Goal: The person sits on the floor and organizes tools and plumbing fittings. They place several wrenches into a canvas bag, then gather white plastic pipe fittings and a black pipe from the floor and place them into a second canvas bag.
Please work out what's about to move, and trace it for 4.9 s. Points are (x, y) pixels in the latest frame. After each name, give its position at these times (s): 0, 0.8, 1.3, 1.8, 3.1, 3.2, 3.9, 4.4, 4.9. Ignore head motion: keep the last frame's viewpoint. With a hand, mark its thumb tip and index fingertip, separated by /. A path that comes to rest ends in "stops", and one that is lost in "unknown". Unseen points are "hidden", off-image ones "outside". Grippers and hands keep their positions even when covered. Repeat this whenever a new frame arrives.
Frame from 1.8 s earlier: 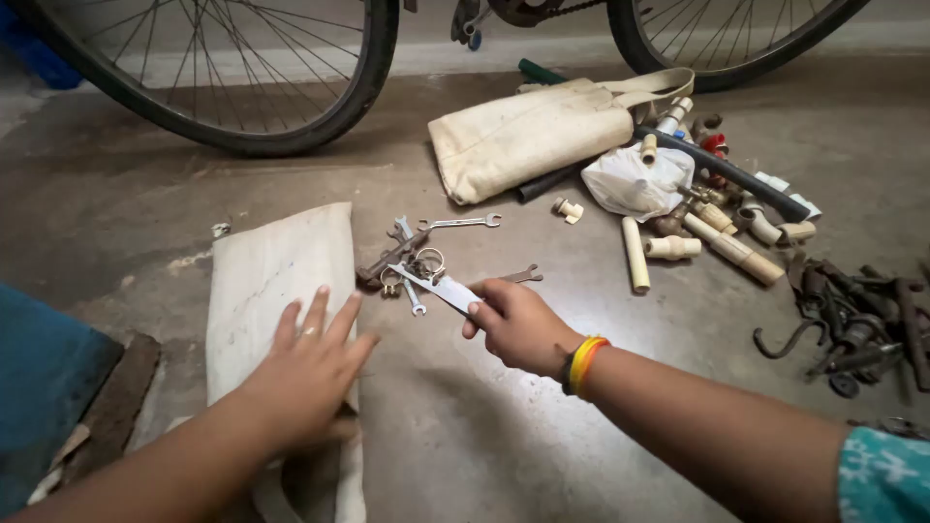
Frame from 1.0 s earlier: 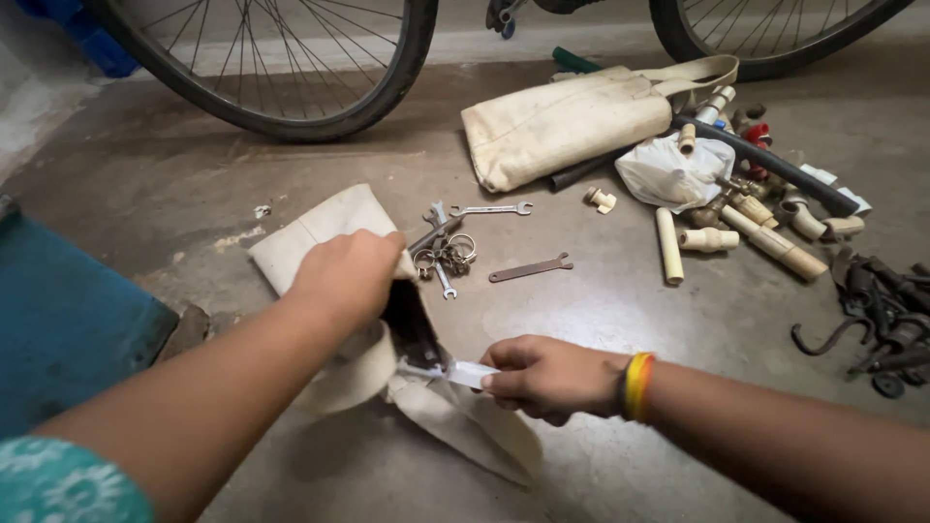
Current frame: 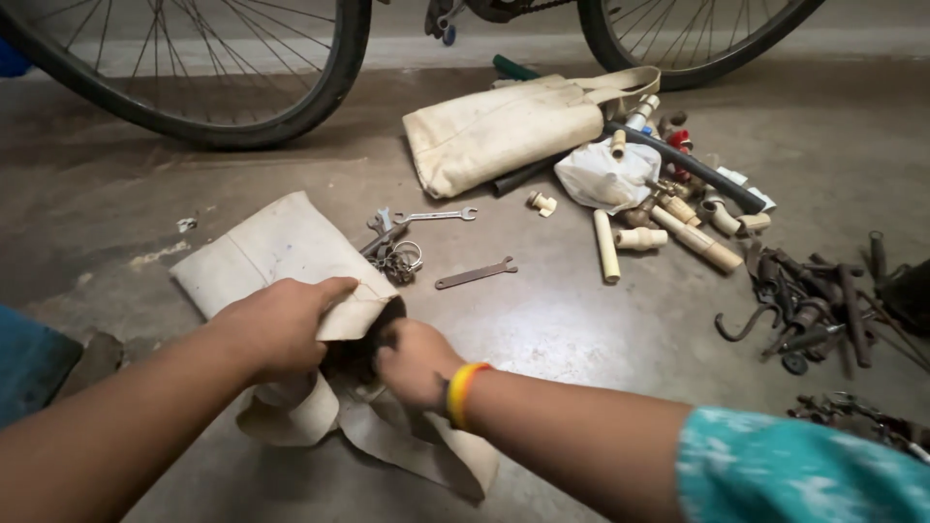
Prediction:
off-white canvas bag with stitched patches: (288, 276) (282, 278) (279, 288) (271, 296) stops
flat rusty wrench: (477, 273) (477, 273) (477, 273) (477, 273) (428, 215) (430, 212) (430, 228) (439, 244) (451, 262)
long silver double-ended wrench: (436, 215) (436, 215) (436, 215) (436, 215) (436, 215) (436, 215) (443, 226) (469, 297) (475, 301)
bunch of metal hose clamps: (400, 260) (400, 260) (400, 260) (400, 260) (387, 238) (391, 239) (429, 249) (453, 299) (444, 343)
thick rusty metal tool: (384, 240) (384, 240) (384, 240) (384, 240) (371, 208) (374, 212) (379, 244) (399, 291) (421, 344)
small silver wrench: (387, 224) (387, 224) (387, 224) (387, 224) (387, 224) (387, 224) (395, 222) (438, 296) (450, 314)
dark steel wrench: (374, 234) (374, 234) (374, 234) (374, 234) (374, 234) (363, 238) (388, 238) (421, 298) (435, 316)
left hand: (311, 349)/(356, 282) (338, 344)/(346, 284) (407, 370)/(428, 312) (346, 377)/(346, 372) (400, 277)/(362, 239) (407, 276)/(365, 246) (444, 281)/(407, 229) (465, 334)/(436, 301) (426, 305)/(416, 295)
right hand: (382, 349)/(379, 341) (362, 323)/(349, 310) (441, 352)/(420, 346) (508, 357)/(487, 323) (455, 247)/(452, 242) (454, 242)/(455, 236) (454, 264)/(439, 228) (486, 332)/(484, 310) (488, 340)/(447, 316)

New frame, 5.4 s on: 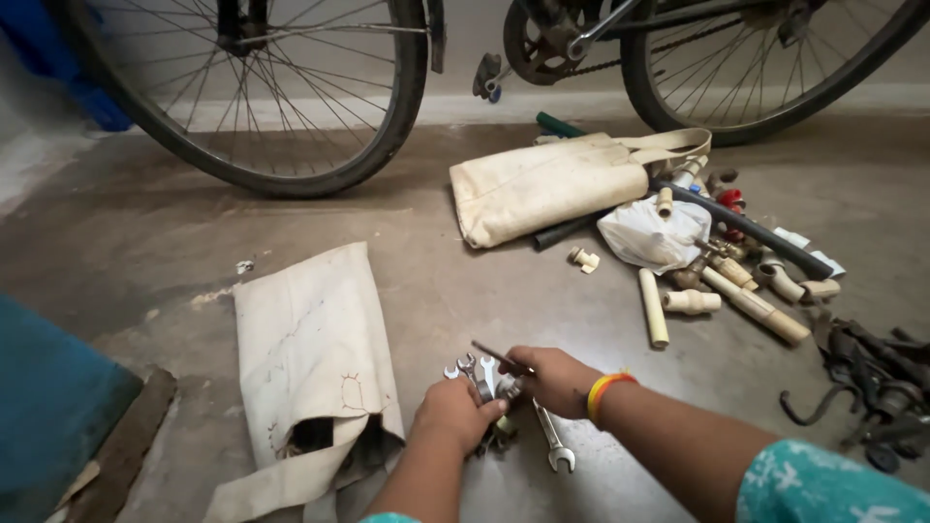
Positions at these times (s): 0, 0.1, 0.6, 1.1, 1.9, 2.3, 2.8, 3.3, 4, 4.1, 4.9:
flat rusty wrench: (504, 359) (516, 366) (505, 316) (469, 355) (469, 329) (480, 326) (471, 324) (482, 332) (503, 332) (512, 335) (511, 337)
long silver double-ended wrench: (548, 427) (548, 427) (548, 427) (553, 412) (524, 292) (508, 313) (514, 312) (546, 334) (509, 351) (533, 339) (561, 305)
bunch of metal hose clamps: (501, 410) (501, 428) (505, 454) stops
thick rusty metal tool: (474, 432) (478, 433) (502, 441) stops
small silver wrench: (456, 384) (455, 386) hidden hidden (474, 414) stops
small silver wrench: (488, 378) (489, 385) (496, 391) (505, 400) stops
dark steel wrench: (472, 378) (472, 380) hidden hidden (489, 406) stops
left hand: (501, 412)/(477, 414) (485, 423)/(466, 415) (504, 305)/(511, 342) (475, 369)/(488, 377) (456, 342)/(471, 354) (461, 337)/(470, 348) (458, 316)/(460, 330) (461, 331)/(472, 337) (485, 337)/(494, 339) (481, 341)/(490, 341) (489, 343)/(500, 343)
right hand: (519, 384)/(505, 374) (540, 383)/(516, 380) (519, 326)/(502, 325) (547, 431)/(561, 400) (540, 323)/(543, 320) (528, 337)/(538, 341) (519, 311)/(528, 323) (553, 351)/(560, 348) (533, 372)/(544, 362) (543, 366)/(552, 356) (564, 332)/(571, 331)

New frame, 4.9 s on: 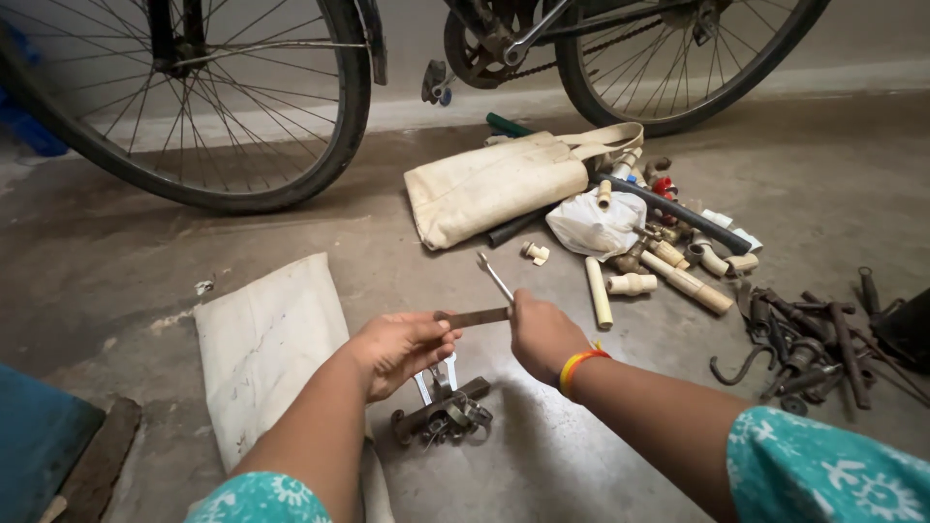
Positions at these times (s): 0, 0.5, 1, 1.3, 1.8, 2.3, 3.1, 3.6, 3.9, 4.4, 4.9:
flat rusty wrench: (462, 320) (449, 307) (437, 295) (433, 292) (452, 296) (430, 290) (443, 277) (484, 322) (466, 301) (458, 303) (440, 296)
long silver double-ended wrench: (501, 286) (469, 300) (463, 285) (459, 282) (468, 265) (460, 280) (475, 274) (467, 275) (467, 278) (465, 281) (491, 298)
left hand: (443, 327)/(454, 326) (462, 298)/(464, 320) (444, 308)/(440, 308) (445, 309)/(446, 317) (445, 310)/(450, 311) (434, 302)/(433, 309) (454, 276)/(449, 280) (486, 324)/(488, 329) (469, 313)/(466, 304) (460, 313)/(455, 302) (436, 280)/(438, 293)
right hand: (509, 311)/(517, 310) (457, 310)/(463, 314) (473, 290)/(481, 294) (468, 291)/(475, 295) (474, 276)/(481, 284) (470, 289)/(476, 299) (482, 263)/(476, 284) (480, 274)/(480, 276) (482, 292)/(478, 275) (475, 290)/(463, 247) (495, 301)/(485, 293)

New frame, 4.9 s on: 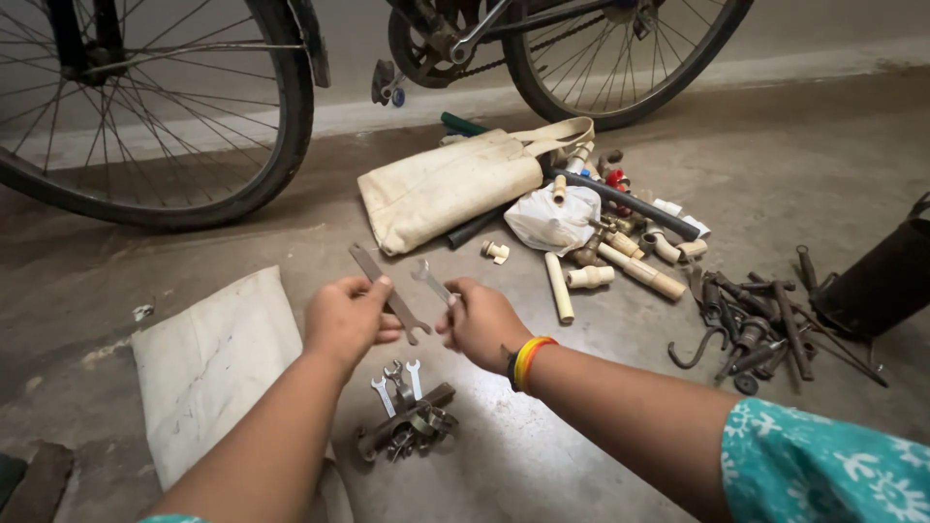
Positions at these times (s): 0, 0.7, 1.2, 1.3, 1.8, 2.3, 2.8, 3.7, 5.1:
off-white canvas bag with stitched patches: (222, 378) (222, 378) (222, 378) (222, 378) (222, 378) (207, 365) (211, 369) (212, 337) (238, 337)
flat rusty wrench: (389, 295) (468, 318) (455, 341) (447, 353) (390, 377) (279, 367) (331, 371) (332, 318) (457, 319)
long silver double-ended wrench: (443, 293) (449, 320) (457, 334) (452, 347) (420, 344) (365, 412) (338, 473) (333, 394) hidden
left hand: (383, 278)/(388, 292) (344, 388)/(350, 368) (376, 445)/(380, 423) (376, 430)/(378, 414) (372, 361)/(360, 393) (298, 394)/(273, 367) (298, 395)/(305, 386) (307, 354)/(318, 328) (279, 405)/(336, 342)
right hand: (447, 296)/(437, 288) (452, 320)/(442, 338) (451, 357)/(443, 354) (450, 357)/(441, 362) (411, 373)/(414, 368) (382, 415)/(383, 433) (360, 502)/(354, 492) (337, 395)/(329, 393) (471, 333)/(465, 340)

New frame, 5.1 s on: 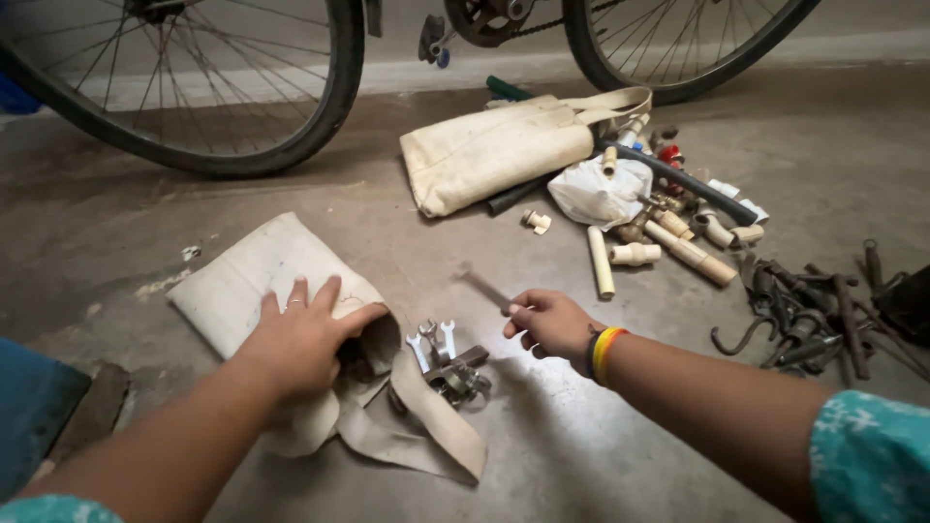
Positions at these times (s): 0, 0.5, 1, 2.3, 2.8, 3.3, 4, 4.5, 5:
off-white canvas bag with stitched patches: (283, 298) (276, 305) (267, 305) (256, 315) stops
flat rusty wrench: (496, 298) (378, 336) hidden hidden hidden hidden hidden hidden hidden
bunch of metal hose clamps: (461, 385) (461, 385) (461, 385) (438, 316) (426, 318) (414, 322) (447, 306) (438, 305) (432, 293)
left hand: (320, 367)/(376, 311) (303, 358)/(376, 315) (222, 352)/(273, 343) (462, 343)/(439, 338) (421, 329)/(439, 313) (419, 316)/(439, 319) (452, 314)/(458, 326) (440, 306)/(442, 307) (439, 300)/(448, 297)
right hand: (509, 313)/(502, 320) (391, 346)/(385, 350) (519, 315)/(494, 307) (492, 302)/(480, 318) (458, 311)/(443, 327) (446, 333)/(440, 316) (475, 286)/(453, 293) (461, 294)/(457, 295) (449, 285)/(440, 296)

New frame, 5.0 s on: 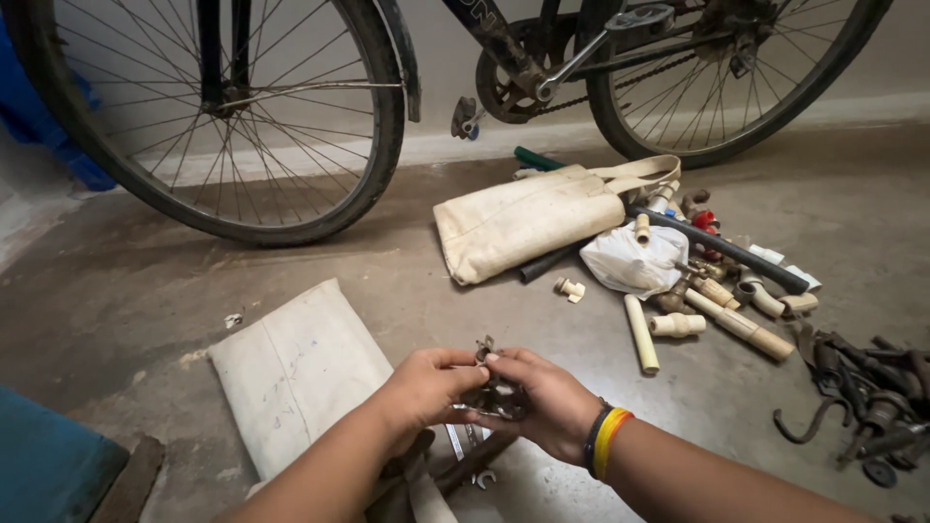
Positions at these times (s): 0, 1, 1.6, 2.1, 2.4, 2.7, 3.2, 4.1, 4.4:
off-white canvas bag with stitched patches: (305, 382) (300, 373) (286, 369) (305, 375) (316, 374) (312, 375) (313, 393) stops
bunch of metal hose clamps: (497, 388) (440, 482) hidden hidden hidden hidden hidden hidden hidden
thick rusty metal tool: (474, 459) (474, 459) (474, 459) (474, 459) (455, 464) (477, 456) (472, 454) (505, 400) (529, 413)
left hand: (484, 369)/(491, 364) (316, 413)/(333, 355) (334, 412)/(340, 360) (363, 417)/(360, 351) outside/(385, 474) (334, 510)/(369, 470) (444, 463)/(444, 441) (453, 472)/(457, 454) (485, 489)/(462, 472)
right hand: (494, 355)/(484, 365) (453, 458)/(425, 463) (380, 377)/(328, 380) (381, 378)/(366, 405) (458, 416)/(453, 418) (524, 426)/(515, 415) (512, 468)/(482, 441) (518, 409)/(522, 417) (514, 390)/(514, 383)

